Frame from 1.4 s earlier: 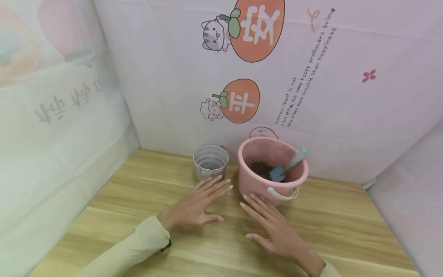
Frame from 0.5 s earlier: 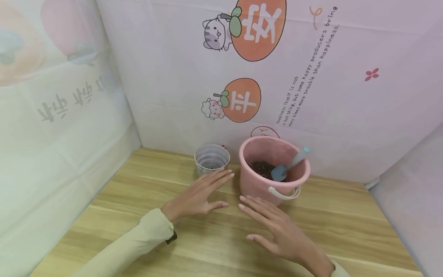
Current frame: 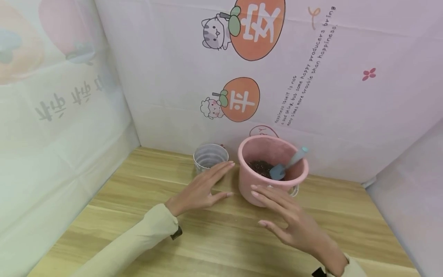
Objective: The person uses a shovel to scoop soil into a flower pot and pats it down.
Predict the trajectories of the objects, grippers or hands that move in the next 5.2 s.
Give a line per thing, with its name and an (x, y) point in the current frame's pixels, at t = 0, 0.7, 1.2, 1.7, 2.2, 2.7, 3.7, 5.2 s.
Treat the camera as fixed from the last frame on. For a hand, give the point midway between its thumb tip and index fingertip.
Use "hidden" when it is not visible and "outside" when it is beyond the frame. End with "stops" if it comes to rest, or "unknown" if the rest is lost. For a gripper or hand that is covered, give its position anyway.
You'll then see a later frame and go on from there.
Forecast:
left hand: (236, 180) (239, 168) (241, 162) (242, 158) (244, 154) (242, 151) (243, 151) (246, 154)
right hand: (260, 209) (284, 179) (290, 169) (296, 160) (301, 155) stops

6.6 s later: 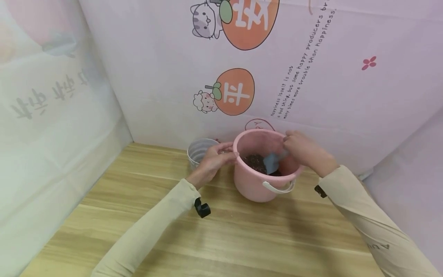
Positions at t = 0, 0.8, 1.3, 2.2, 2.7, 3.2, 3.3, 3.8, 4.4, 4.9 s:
light blue garden shovel: (280, 156) (281, 158) (277, 160) (271, 163) (265, 162) (267, 160) (267, 160) (272, 157) (274, 155) (275, 154)
left hand: (241, 149) (241, 150) (241, 150) (240, 149) (240, 149) (240, 150) (240, 150) (240, 149) (239, 149) (232, 144)

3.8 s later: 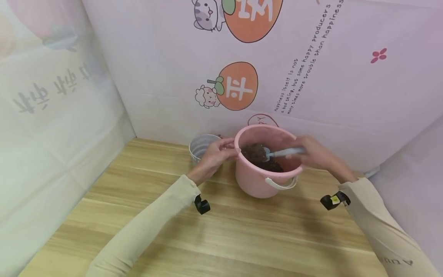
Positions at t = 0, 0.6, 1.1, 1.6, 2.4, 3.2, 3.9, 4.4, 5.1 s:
light blue garden shovel: (276, 154) (277, 152) (279, 151) (279, 151) (283, 149) (286, 149) stops
small gray ribbed flower pot: (204, 151) (204, 151) (204, 151) (204, 151) (204, 151) (208, 155) (208, 154) (208, 155) (212, 167)
left hand: (242, 145) (242, 145) (234, 140) (227, 139) (210, 143) (209, 148) (209, 150) (208, 157) (209, 169)
right hand: (290, 157) (293, 155) (295, 156) (297, 156) (300, 155) (303, 155) stops

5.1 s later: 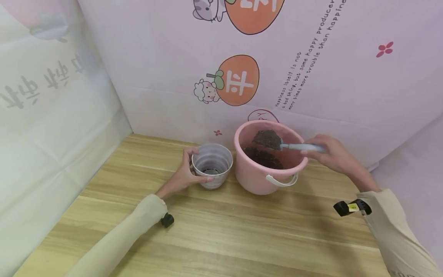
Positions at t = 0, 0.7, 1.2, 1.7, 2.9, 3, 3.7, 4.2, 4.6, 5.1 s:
light blue garden shovel: (289, 146) (288, 147) (289, 147) (290, 148) (268, 154) (265, 155) (253, 163) (250, 165) (249, 166) (244, 168)
small gray ribbed flower pot: (213, 165) (216, 180) (217, 182) stops
left hand: (208, 166) (212, 177) (214, 175) stops
right hand: (306, 151) (307, 152) (308, 152) (309, 154) (288, 160) (285, 161) (273, 166) (269, 169) (268, 172) (264, 172)

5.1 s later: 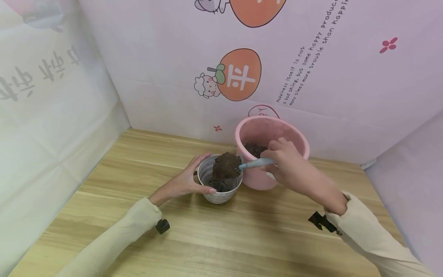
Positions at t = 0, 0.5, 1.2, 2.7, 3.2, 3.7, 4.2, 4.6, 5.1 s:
light blue garden shovel: (246, 165) (244, 166) (242, 168) (264, 147) (276, 142) (286, 140) (285, 144) (284, 147) (278, 151)
left hand: (218, 171) (218, 171) (218, 171) (217, 171) (221, 156) (232, 141) (248, 137) (256, 136) (256, 138)
right hand: (266, 168) (267, 164) (265, 163) (286, 156) (299, 149) (307, 146) (306, 148) (305, 144) (290, 145)

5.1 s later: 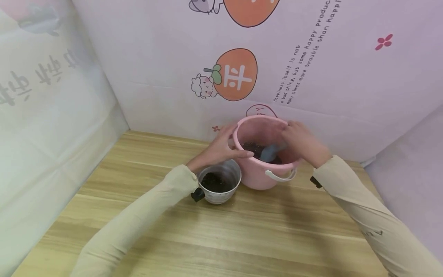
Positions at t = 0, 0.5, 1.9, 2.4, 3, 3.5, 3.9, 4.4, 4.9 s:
light blue garden shovel: (276, 150) (269, 150) (267, 152) (265, 150) (268, 144) (272, 142) (275, 141) (278, 141) (279, 141)
right hand: (287, 144) (277, 151) (280, 151) (277, 147) (283, 146) (288, 145) (293, 145) (296, 145) (296, 146)

